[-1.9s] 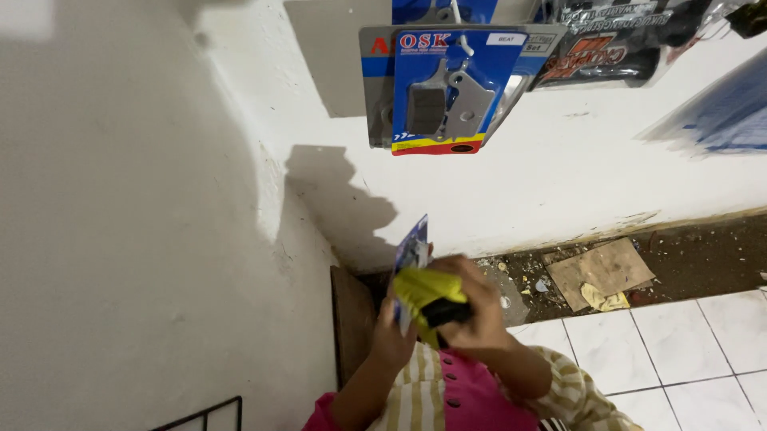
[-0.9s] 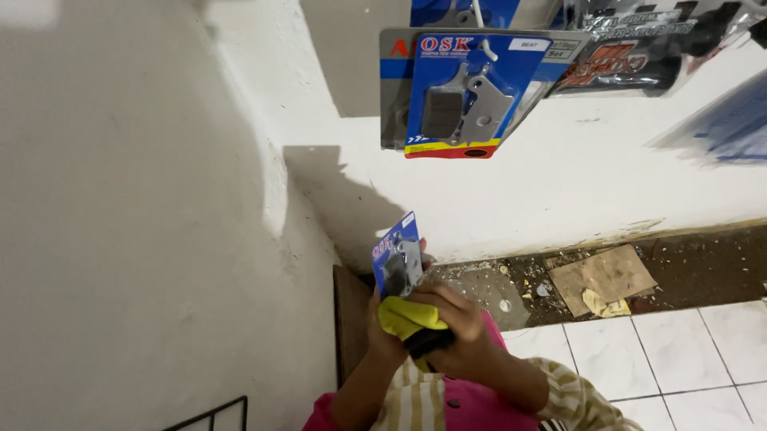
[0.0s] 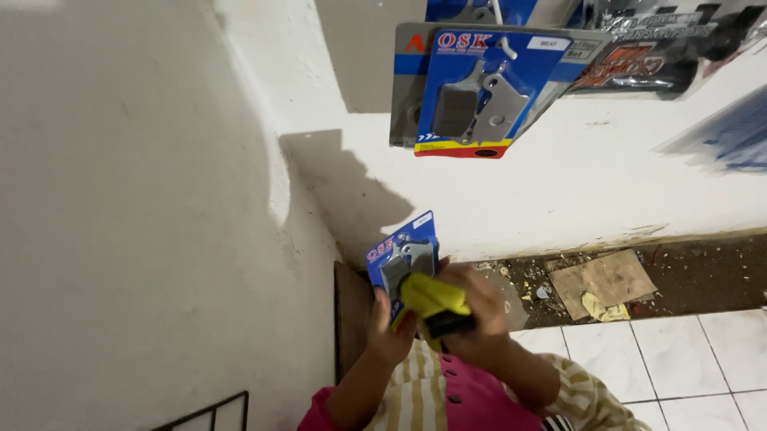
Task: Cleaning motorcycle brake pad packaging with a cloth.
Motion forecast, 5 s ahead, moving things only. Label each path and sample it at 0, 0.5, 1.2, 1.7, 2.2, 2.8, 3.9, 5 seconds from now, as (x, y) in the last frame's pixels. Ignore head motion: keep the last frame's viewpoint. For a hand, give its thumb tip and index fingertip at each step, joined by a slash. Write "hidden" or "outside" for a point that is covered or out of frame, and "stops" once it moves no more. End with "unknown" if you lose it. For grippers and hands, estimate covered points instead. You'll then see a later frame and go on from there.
yellow and black cloth: (436, 305) (441, 289) (439, 304) (445, 290) (440, 280) (440, 277) (436, 281) (438, 291)
left hand: (413, 314)/(391, 288) (412, 314)/(397, 286) (388, 291)/(410, 261) (411, 306)/(383, 285) (412, 307)/(395, 278) (390, 287)/(415, 266) (433, 311)/(413, 275) (400, 300)/(420, 286)
right hand: (430, 314)/(437, 282) (442, 303)/(444, 268) (429, 298)/(437, 278) (434, 286)/(444, 262) (439, 292)/(440, 259) (432, 286)/(434, 255) (429, 290)/(429, 260) (442, 316)/(434, 274)

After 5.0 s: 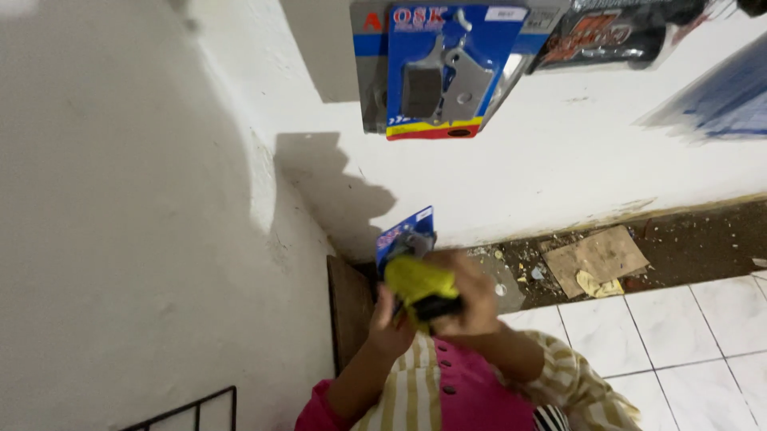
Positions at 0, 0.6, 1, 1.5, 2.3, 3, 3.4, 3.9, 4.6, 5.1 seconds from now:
blue brake pad package: (405, 251) (393, 258) (395, 251) (400, 263) (369, 255) (366, 258) (376, 263) stops
yellow and black cloth: (423, 287) (426, 287) (419, 293) (439, 256) (421, 316) (420, 320) (435, 282) (426, 323) (429, 289) (420, 322)
left hand: (392, 296)/(412, 281) (374, 290)/(406, 274) (406, 309)/(381, 278) (407, 302)/(393, 277) (352, 305)/(371, 231) (358, 298)/(375, 232) (366, 301)/(375, 236) (372, 306)/(374, 238) (367, 306)/(368, 238) (368, 314)/(379, 237)
right hand: (427, 312)/(419, 270) (435, 313)/(419, 267) (412, 299)/(417, 269) (428, 275)/(435, 246) (424, 331)/(411, 296) (418, 324)/(409, 291) (427, 304)/(423, 272) (420, 332)/(412, 301) (420, 314)/(414, 282) (413, 332)/(407, 297)

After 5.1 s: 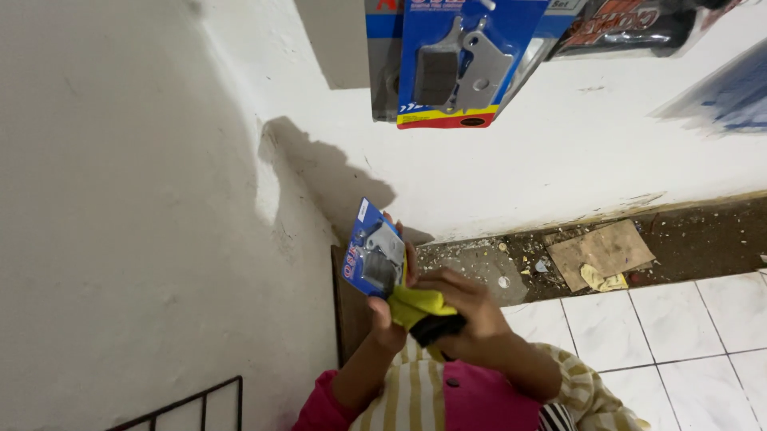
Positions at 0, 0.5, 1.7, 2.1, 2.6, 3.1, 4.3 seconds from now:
blue brake pad package: (378, 254) (375, 253) (394, 248) (401, 249) (415, 257) (419, 257) (429, 261)
yellow and black cloth: (424, 314) (429, 292) (454, 239) (463, 238) (459, 249) (472, 229) (483, 232)
left hand: (372, 305)/(383, 226) (356, 296)/(382, 232) (377, 282)/(371, 262) (357, 270)/(365, 244) (391, 274)/(418, 253) (399, 281)/(421, 258) (410, 281)/(432, 259)
right hand: (416, 323)/(411, 289) (421, 312)/(412, 276) (457, 247)/(444, 211) (463, 249)/(450, 212) (445, 255)/(458, 218) (461, 243)/(472, 208) (470, 242)/(481, 212)

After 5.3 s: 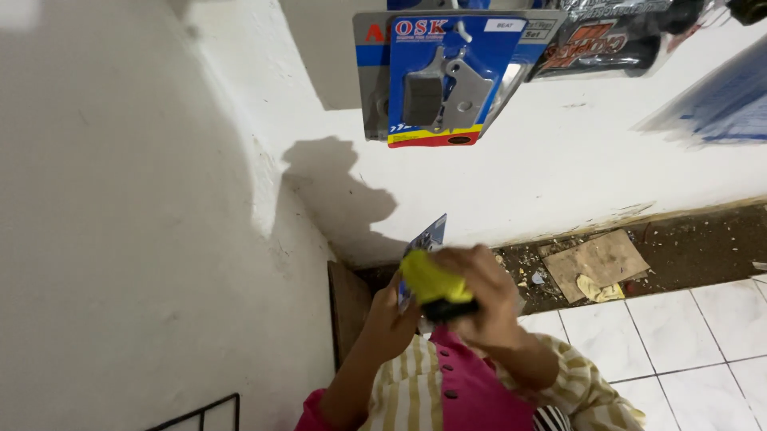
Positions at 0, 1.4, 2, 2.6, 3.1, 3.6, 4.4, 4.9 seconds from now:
blue brake pad package: (419, 257) (420, 255) (417, 257) (415, 256) (400, 252) (411, 255) (411, 247) (401, 248)
yellow and black cloth: (436, 286) (434, 289) (431, 280) (432, 282) (418, 301) (431, 304) (423, 306) (468, 259)
left hand: (418, 299)/(426, 274) (412, 304)/(420, 279) (420, 309)/(418, 267) (410, 304)/(409, 268) (420, 303)/(407, 266) (418, 303)/(412, 266) (393, 296)/(391, 273) (383, 277)/(396, 254)
right hand: (427, 301)/(434, 256) (418, 295)/(427, 263) (425, 289)/(425, 260) (427, 284)/(427, 258) (397, 306)/(410, 274) (413, 307)/(423, 278) (406, 307)/(412, 286) (467, 267)/(461, 238)

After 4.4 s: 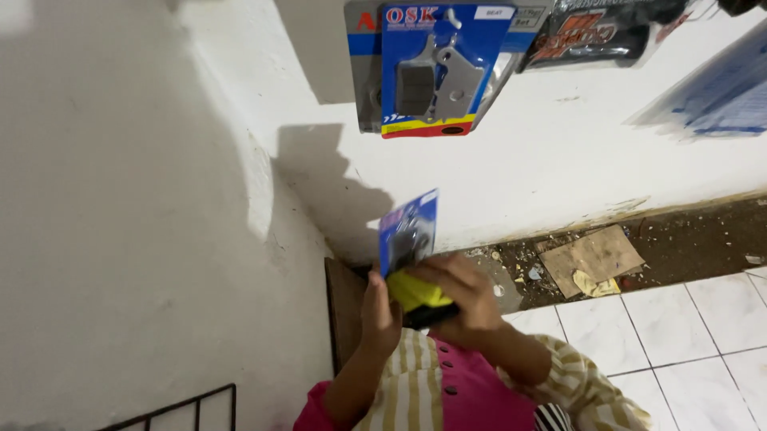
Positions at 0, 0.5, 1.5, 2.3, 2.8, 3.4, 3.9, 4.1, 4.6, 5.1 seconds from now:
blue brake pad package: (409, 239) (398, 240) (401, 262) (392, 252) (396, 264) (377, 253) (346, 258) (350, 261) (354, 260) (360, 260)
yellow and black cloth: (419, 297) (465, 250) (446, 256) (419, 298) (446, 262) (439, 254) (419, 260) (422, 268) (416, 280) (414, 288)
left hand: (390, 288)/(388, 265) (380, 268)/(393, 246) (395, 290)/(414, 262) (372, 290)/(406, 251) (400, 295)/(395, 275) (352, 274)/(383, 247) (312, 279)/(340, 245) (317, 286)/(345, 255) (319, 286)/(340, 250) (361, 296)/(347, 267)
right hand: (403, 298)/(408, 277) (464, 258)/(457, 229) (426, 278)/(436, 251) (409, 298)/(409, 274) (430, 275)/(438, 246) (432, 264)/(430, 231) (427, 280)/(416, 234) (428, 290)/(420, 244) (414, 298)/(415, 261) (403, 301)/(411, 267)

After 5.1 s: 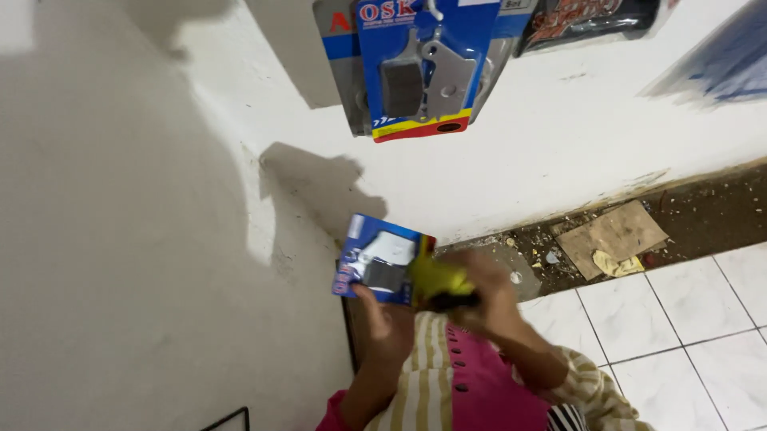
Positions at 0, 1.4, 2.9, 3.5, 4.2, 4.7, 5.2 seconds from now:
blue brake pad package: (383, 260) (387, 262) (419, 284) (430, 290) (428, 291) (404, 272) (427, 285)
yellow and black cloth: (442, 285) (451, 280) (480, 259) (479, 266) (474, 264) (468, 266) (469, 254)
left hand: (387, 297)/(371, 268) (357, 284)/(376, 251) (395, 278)/(401, 303) (414, 289)/(414, 312) (411, 289)/(406, 316) (408, 283)/(408, 297) (421, 285)/(420, 297)
right hand: (431, 299)/(437, 264) (449, 302)/(448, 271) (468, 270)/(467, 238) (471, 282)/(467, 246) (466, 267)/(462, 241) (461, 269)/(456, 244) (469, 263)/(456, 234)

